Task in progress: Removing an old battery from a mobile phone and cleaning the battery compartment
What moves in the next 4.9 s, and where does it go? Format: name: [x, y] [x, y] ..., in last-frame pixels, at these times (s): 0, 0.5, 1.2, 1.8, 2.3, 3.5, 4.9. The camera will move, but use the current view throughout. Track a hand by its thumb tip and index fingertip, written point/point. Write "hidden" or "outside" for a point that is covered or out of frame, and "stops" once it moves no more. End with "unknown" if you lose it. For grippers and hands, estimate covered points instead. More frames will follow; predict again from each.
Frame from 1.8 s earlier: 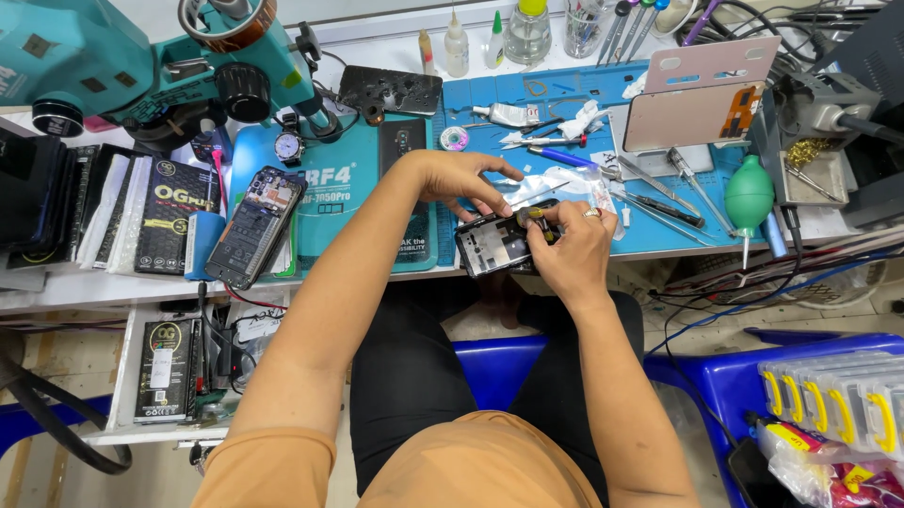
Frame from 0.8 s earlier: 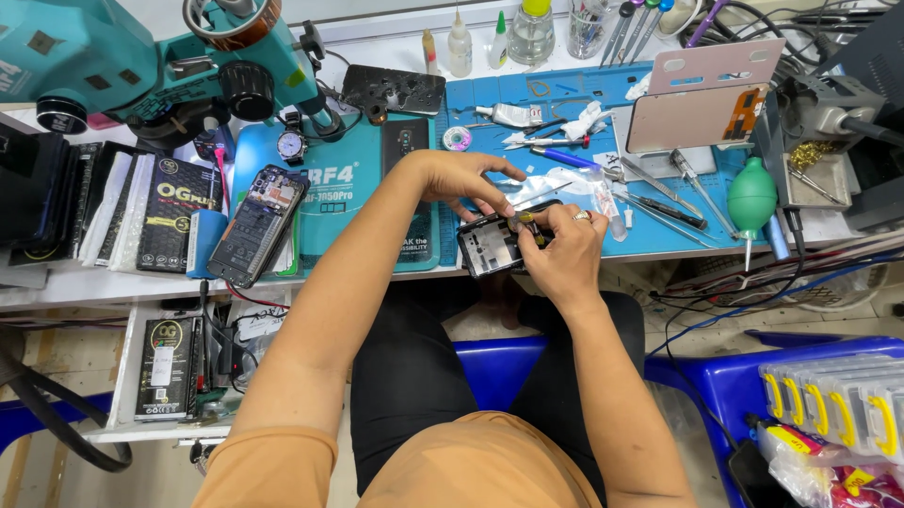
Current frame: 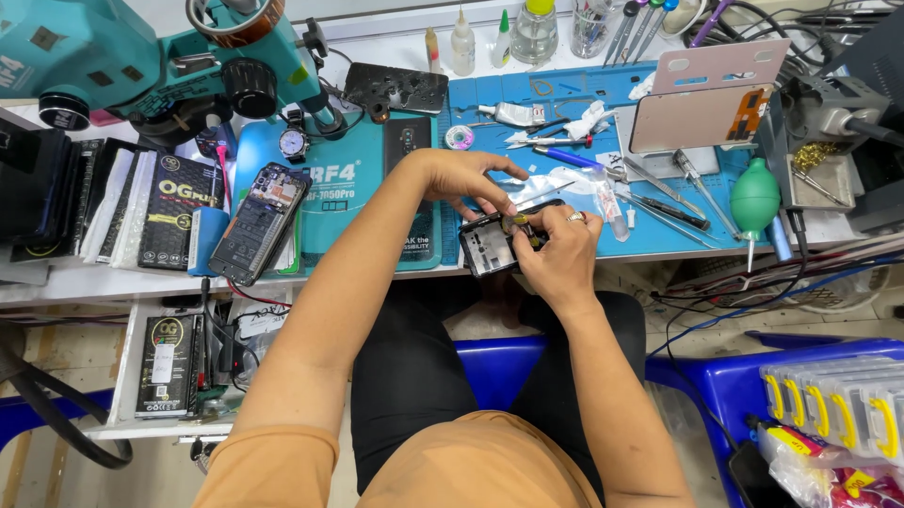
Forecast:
black smartphone with printed screen film: [507, 241] [508, 242] [506, 242] [507, 241] [507, 242] [519, 240] [526, 237]
yellow and black glue tube: [525, 223] [522, 225] [513, 230] [513, 233] [518, 226] [646, 294] [579, 321]
left hand: [516, 214]/[522, 177] [516, 213]/[522, 178] [516, 214]/[523, 177] [517, 214]/[522, 178] [517, 214]/[522, 178] [522, 234]/[527, 179] [506, 246]/[556, 189]
right hand: [514, 231]/[528, 226] [513, 235]/[525, 227] [504, 239]/[516, 231] [499, 239]/[512, 233] [507, 235]/[523, 231] [659, 293]/[647, 285] [586, 322]/[583, 316]

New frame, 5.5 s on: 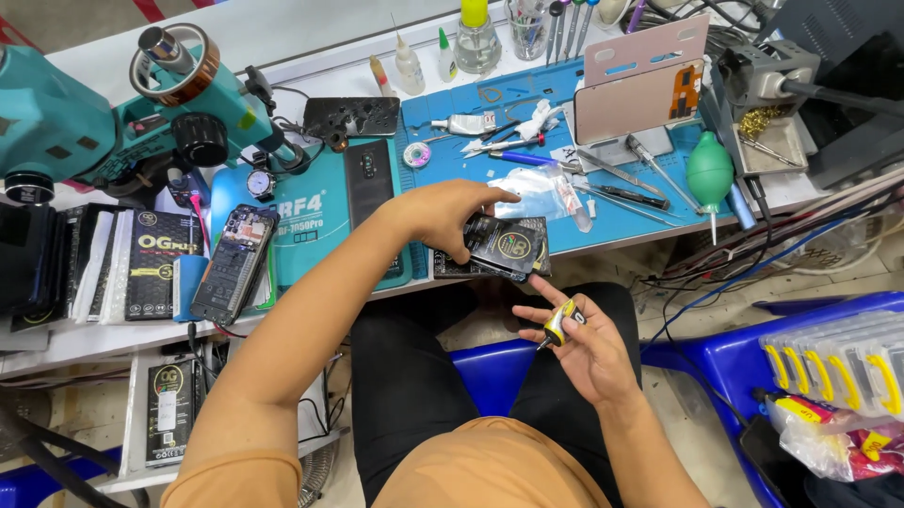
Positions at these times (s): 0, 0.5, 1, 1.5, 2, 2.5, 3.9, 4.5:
black smartphone with printed screen film: [494, 247] [493, 249] [495, 248] [492, 247] [484, 246] [481, 248] [476, 241] [478, 209]
yellow and black glue tube: [561, 322] [570, 314] [619, 243] [553, 181] [549, 193] stops
left hand: [457, 257]/[510, 200] [446, 256]/[503, 211] [448, 256]/[508, 207] [448, 254]/[510, 200] [448, 256]/[512, 191] [448, 256]/[514, 191] [424, 253]/[492, 179] [476, 280]/[453, 109]
right hand: [565, 322]/[564, 323] [572, 320]/[572, 318] [605, 247]/[616, 225] [500, 251]/[517, 203] [488, 288]/[503, 236] [487, 294]/[504, 236] [501, 286]/[506, 230] [487, 293]/[531, 221]

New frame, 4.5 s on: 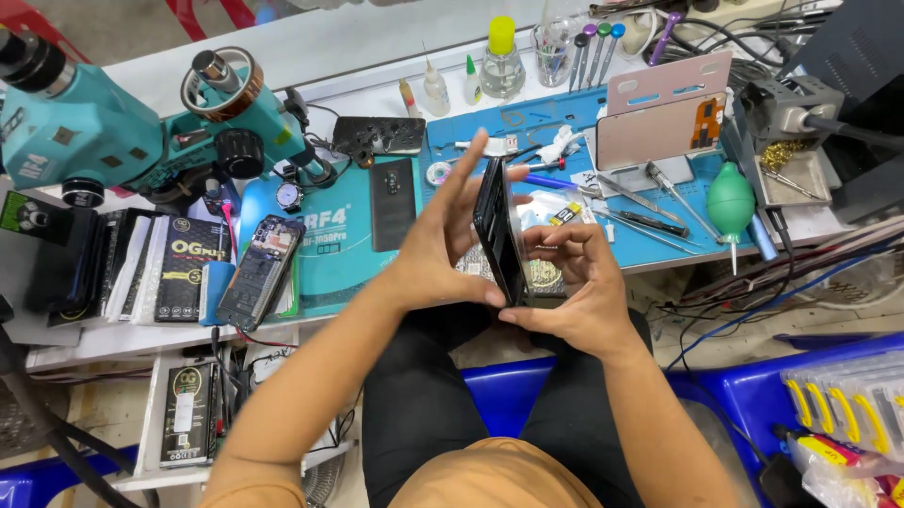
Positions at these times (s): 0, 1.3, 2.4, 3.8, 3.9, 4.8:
black smartphone with printed screen film: [499, 233] [483, 258] [405, 302] [418, 343] stops
yellow and black glue tube: [566, 216] [566, 216] [566, 216] [520, 253] [506, 263] [498, 268]
left hand: [494, 302]/[479, 137] [510, 312]/[489, 213] [368, 342]/[436, 243] [359, 358]/[477, 256] [356, 358]/[475, 258] [357, 361]/[446, 300]
right hand: [504, 315]/[549, 246] [480, 345]/[530, 274] [662, 292]/[586, 222] [502, 259]/[520, 236] [491, 268]/[506, 252] [486, 266]/[497, 260]

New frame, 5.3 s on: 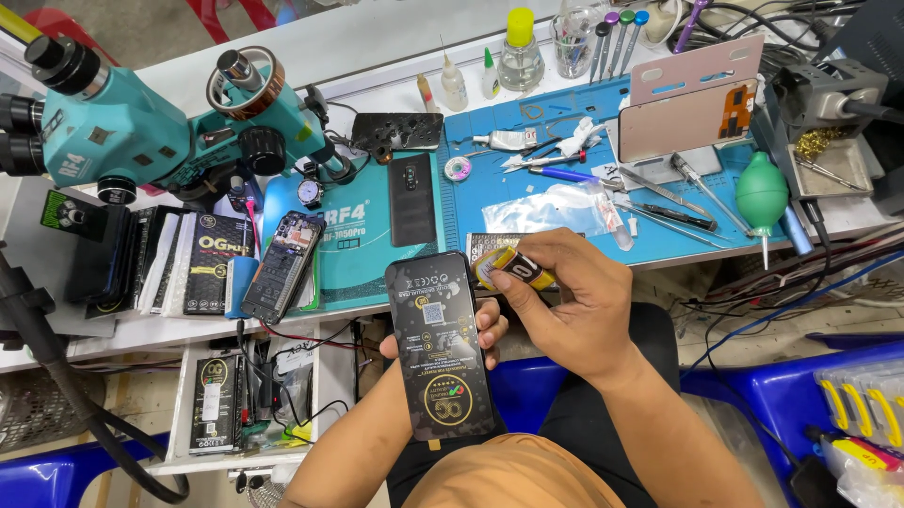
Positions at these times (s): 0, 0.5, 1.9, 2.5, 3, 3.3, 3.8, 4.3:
yellow and black glue tube: [514, 268] [514, 269] [525, 270] [529, 274] [529, 279] stops
left hand: [375, 369]/[461, 319] [371, 360]/[482, 304] [381, 334]/[483, 322] [378, 349]/[487, 326] [379, 359]/[488, 326] [376, 363]/[489, 329] [374, 364]/[489, 327] [379, 366]/[499, 306]
right hand: [502, 266]/[513, 260] [501, 267]/[514, 264] [505, 266]/[521, 261] [508, 270]/[526, 264] stops

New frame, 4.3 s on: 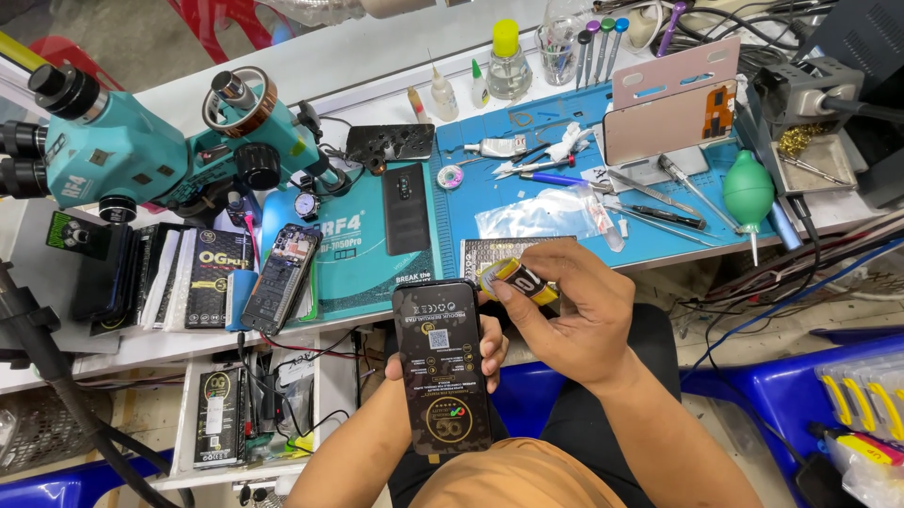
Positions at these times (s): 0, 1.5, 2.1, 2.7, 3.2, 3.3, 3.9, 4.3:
black smartphone with printed screen film: [442, 367] [450, 378] [452, 379] [433, 350] [425, 271] [441, 264] [476, 233] [479, 232]
yellow and black glue tube: [520, 282] [530, 292] [528, 298] [548, 218] [492, 269] [492, 269] hidden hidden
left hand: [377, 373]/[493, 310] [405, 355]/[501, 312] [399, 371]/[501, 306] [393, 370]/[463, 272] [406, 272]/[424, 227] [423, 262]/[440, 225] [447, 225]/[469, 207] [451, 222]/[470, 205]
right hand: [500, 278]/[520, 265] [511, 289]/[529, 283] [511, 295]/[525, 289] [537, 230]/[558, 205] [605, 217]/[623, 222] [623, 228]/[634, 228] [544, 279]/[541, 273] [539, 283]/[536, 280]

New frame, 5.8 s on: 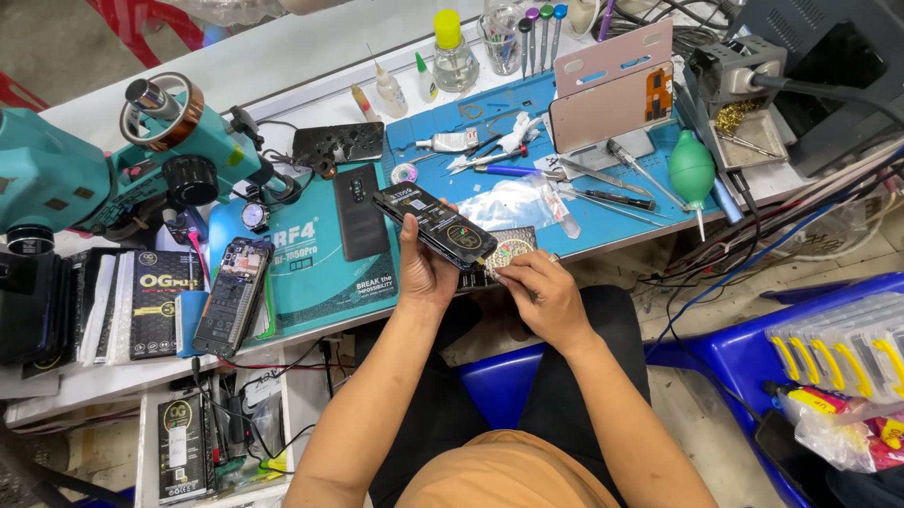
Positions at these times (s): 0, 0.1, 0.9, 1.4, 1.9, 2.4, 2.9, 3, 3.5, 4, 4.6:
black smartphone with printed screen film: [435, 226] [434, 225] [438, 223] [438, 220] [438, 222] [439, 224] [441, 226] [438, 226] [440, 225] [441, 226] [438, 255]
yellow and black glue tube: hidden hidden hidden hidden hidden hidden [508, 260] [505, 259] [510, 261] [507, 259] [515, 205]
left hand: [409, 216]/[425, 201] [409, 216]/[425, 200] [419, 211]/[434, 202] [413, 204]/[432, 199] [414, 207]/[434, 202] [417, 210]/[434, 204] [419, 213]/[434, 205] [417, 211]/[431, 204] [420, 210]/[433, 204] [421, 209]/[434, 203] [467, 288]/[425, 226]
right hand: [499, 276]/[498, 276] [498, 277]/[498, 276] [502, 261]/[502, 262] [489, 252]/[492, 258] [489, 253]/[501, 256] [489, 255]/[500, 257] [495, 255]/[503, 260] [495, 251]/[505, 262] [496, 261]/[502, 260] [494, 257]/[497, 256] [468, 300]/[476, 222]

